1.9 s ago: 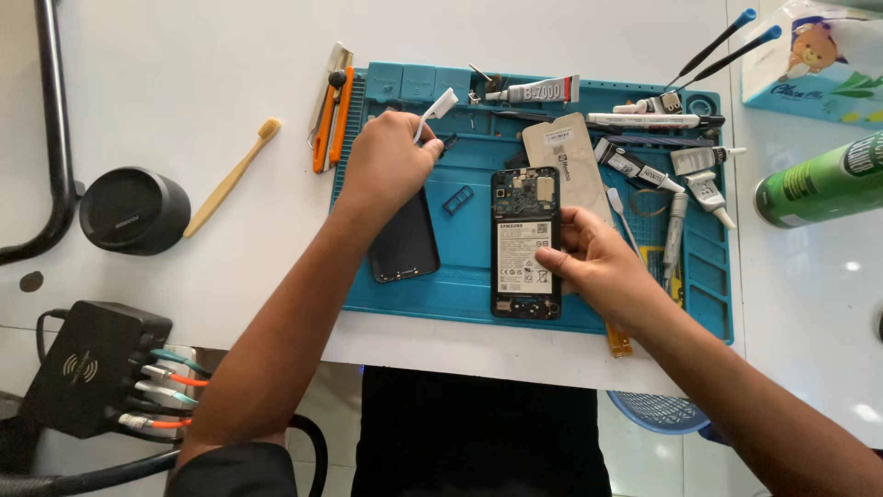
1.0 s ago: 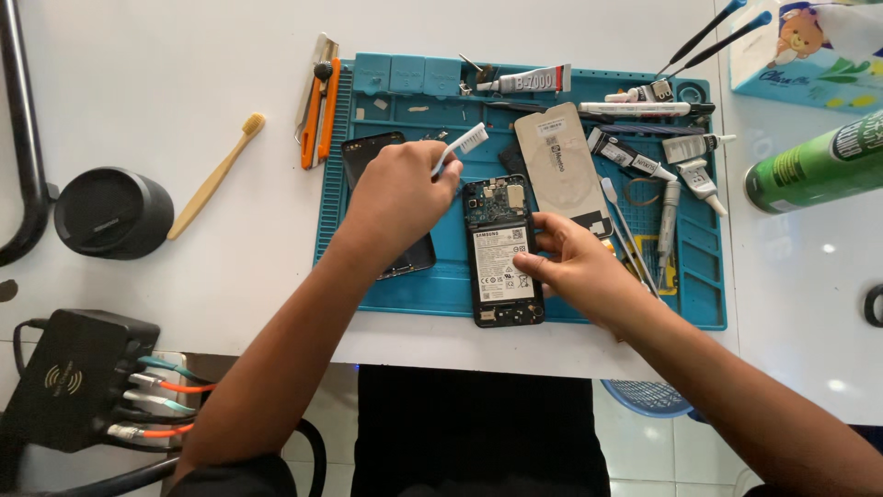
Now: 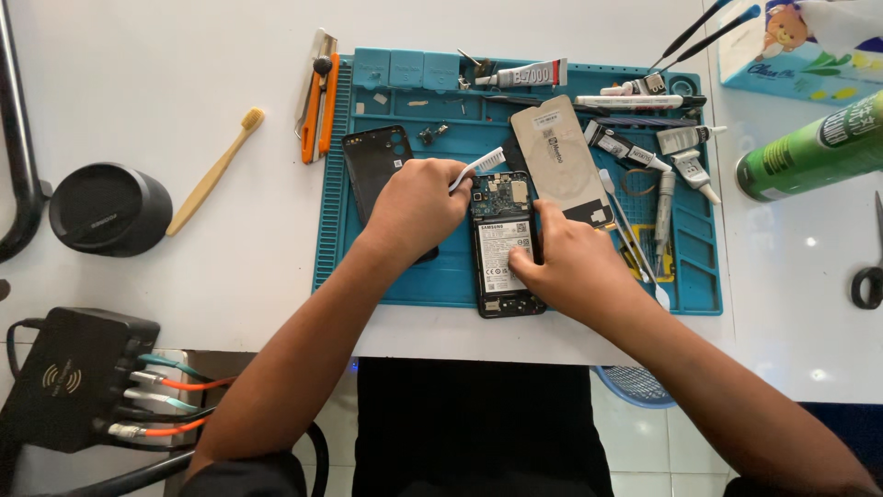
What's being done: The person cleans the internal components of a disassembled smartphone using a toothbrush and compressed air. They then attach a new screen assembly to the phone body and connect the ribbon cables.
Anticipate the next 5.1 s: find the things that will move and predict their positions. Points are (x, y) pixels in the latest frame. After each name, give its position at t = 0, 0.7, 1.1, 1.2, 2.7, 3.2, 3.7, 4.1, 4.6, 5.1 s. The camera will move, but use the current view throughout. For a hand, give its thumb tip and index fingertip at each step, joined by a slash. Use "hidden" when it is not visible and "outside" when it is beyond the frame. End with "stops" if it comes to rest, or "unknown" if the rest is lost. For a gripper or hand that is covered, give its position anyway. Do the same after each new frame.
white toothbrush: (466, 173) (459, 164) (434, 161) (442, 163) hidden hidden (411, 173) (428, 170) (449, 166) (442, 161)
green spray can with red straw: (820, 149) (820, 149) (820, 149) (820, 149) (820, 149) (820, 149) (823, 143) (829, 143) (814, 143) (765, 181)
left hand: (468, 190)/(471, 196) (460, 184)/(466, 192) (437, 182)/(436, 177) (433, 182)/(440, 180) unknown
right hand: (520, 255)/(537, 213) (522, 259)/(544, 211) (526, 277)/(531, 213) (527, 278)/(533, 208) unknown

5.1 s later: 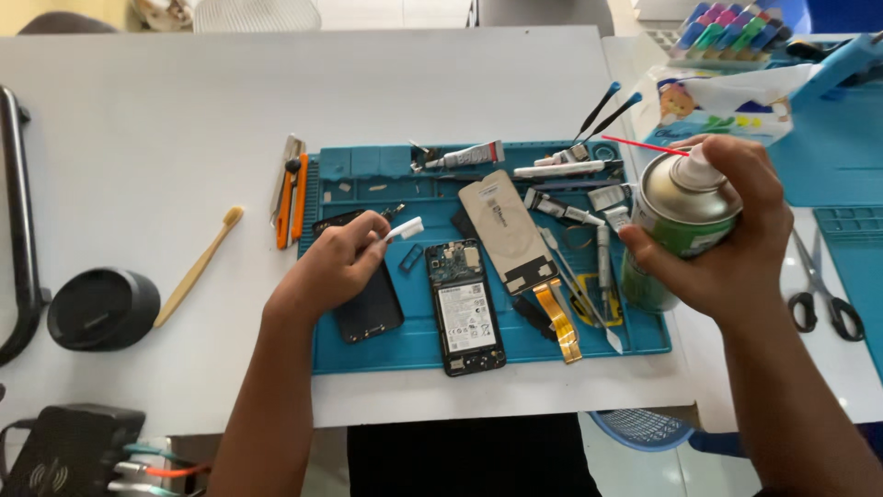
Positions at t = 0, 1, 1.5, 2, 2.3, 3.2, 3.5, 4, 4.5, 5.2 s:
white toothbrush: (390, 237) (398, 280) (393, 255) (399, 267) stops
green spray can with red straw: (676, 228) (646, 330) (645, 319) (638, 339) (631, 334) (623, 364) (611, 344) (610, 356) (617, 398) (613, 415)
left hand: (385, 254)/(391, 254) (391, 314)/(395, 276) (382, 292)/(391, 251) (388, 301)/(398, 266) stops
right hand: (633, 239)/(707, 158) (565, 334)/(547, 245) (567, 320)/(549, 233) (574, 330)/(549, 246) (568, 333)/(540, 250) (563, 374)/(530, 295) (559, 353)/(528, 281) (559, 365)/(527, 294) (569, 407)/(537, 336) (561, 440)/(529, 361)

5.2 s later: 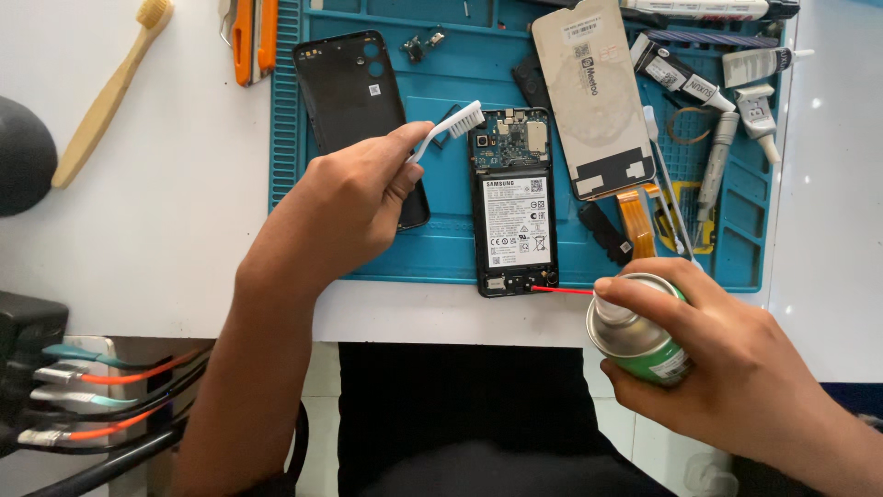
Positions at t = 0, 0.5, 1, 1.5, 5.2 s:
green spray can with red straw: (646, 338) (613, 312) (638, 287) outside (855, 204)
left hand: (415, 181)/(429, 132) (416, 185)/(429, 131) (413, 184)/(427, 130) (418, 178)/(434, 127) (419, 190)/(440, 155)
right hand: (617, 384)/(602, 292) (588, 358)/(566, 260) (582, 317)/(611, 189) outside (833, 282)/outside

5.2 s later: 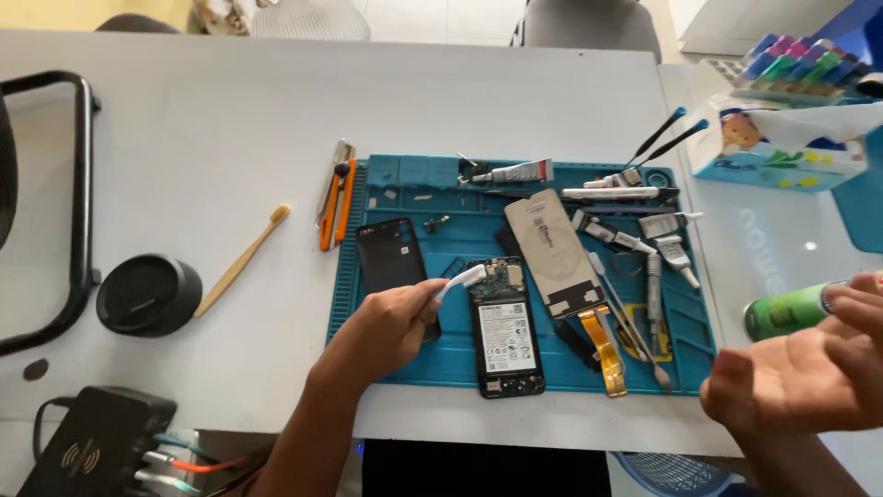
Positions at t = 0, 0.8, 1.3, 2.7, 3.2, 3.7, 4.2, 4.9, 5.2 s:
white toothbrush: (450, 284) (454, 299) (461, 303) (445, 350) (427, 323) (443, 334) (443, 330) (446, 344) (443, 360)
left hand: (435, 317)/(449, 293) (441, 320)/(444, 313) (447, 318)/(454, 308) (427, 367)/(435, 350) (412, 344)/(419, 332) (426, 350)/(432, 341) (433, 355)/(437, 338) (432, 369)/(437, 352) (427, 383)/(436, 369)
right hand: (705, 361)/(790, 352) (558, 296)/(563, 284) (597, 291)/(599, 282) (589, 310)/(590, 295) (587, 310)/(587, 296) (587, 308)/(588, 298) (589, 312)/(584, 295) (591, 308)/(593, 295) (595, 310)/(597, 295)

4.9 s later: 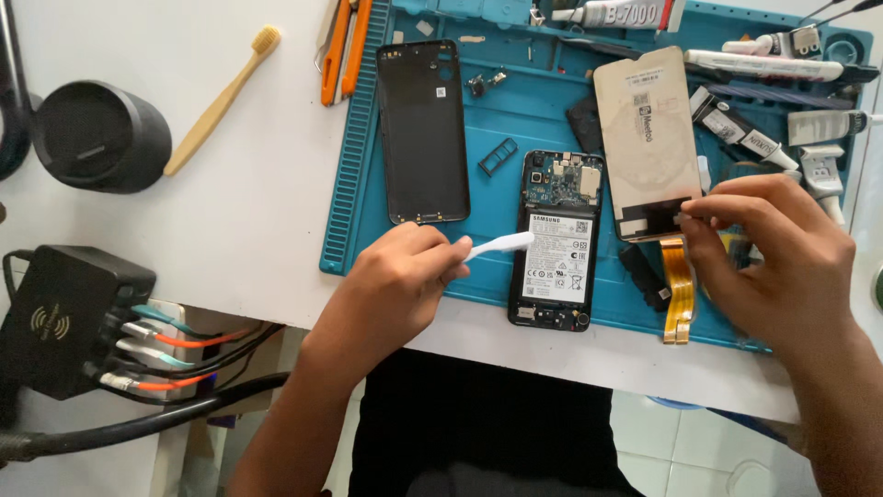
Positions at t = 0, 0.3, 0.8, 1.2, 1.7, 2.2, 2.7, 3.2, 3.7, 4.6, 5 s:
white toothbrush: (480, 250) (474, 270) (474, 321) (486, 320) (514, 325) (527, 324) (548, 318) (568, 296) (567, 254) (578, 223) (580, 169)
left hand: (458, 278)/(467, 259) (450, 294)/(462, 280) (445, 325)/(460, 324) (459, 330)/(472, 329) (489, 339)/(499, 328) (496, 327)/(509, 322) (520, 332)/(533, 324) (533, 306)/(554, 295) (530, 281)/(561, 257) (536, 250)/(567, 227) (552, 191)/(562, 182)
right hand: (686, 230)/(696, 214) (690, 233)/(701, 214) (697, 237)/(703, 220) (699, 237)/(705, 223) (699, 240)/(706, 222) (703, 244)/(708, 225) (698, 241)/(701, 233) (714, 238)/(720, 227) (709, 243)/(715, 225) stops

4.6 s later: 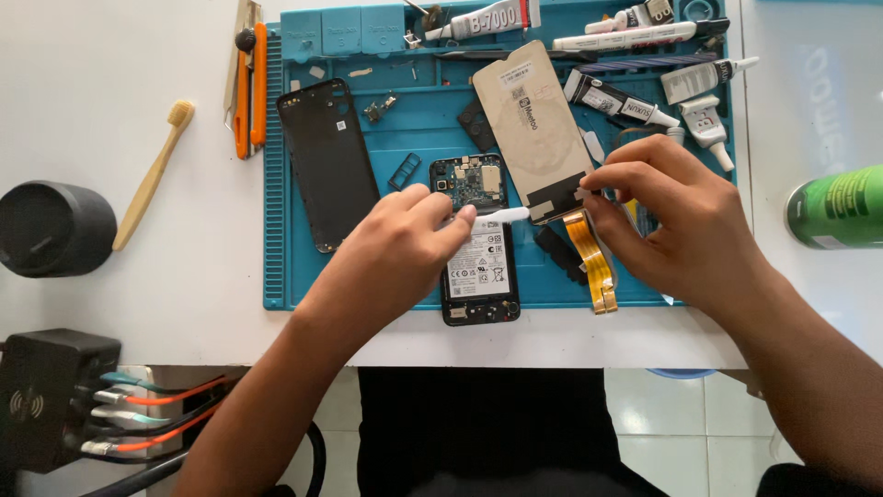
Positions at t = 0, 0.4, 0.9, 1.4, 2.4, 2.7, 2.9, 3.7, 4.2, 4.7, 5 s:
white toothbrush: (483, 218) (464, 169) (470, 188) (453, 180) (409, 166) (401, 178) (400, 186) (404, 220) (397, 211) (400, 180) (415, 172)
left hand: (452, 251)/(473, 224) (445, 195)/(451, 185) (441, 200)/(453, 193) (432, 202)/(440, 186) (398, 191)/(399, 189) (390, 205)/(393, 204) (388, 212)/(390, 208) (386, 247)/(391, 232) (384, 237)/(385, 227) (391, 211)/(391, 204) (400, 197)/(399, 203)

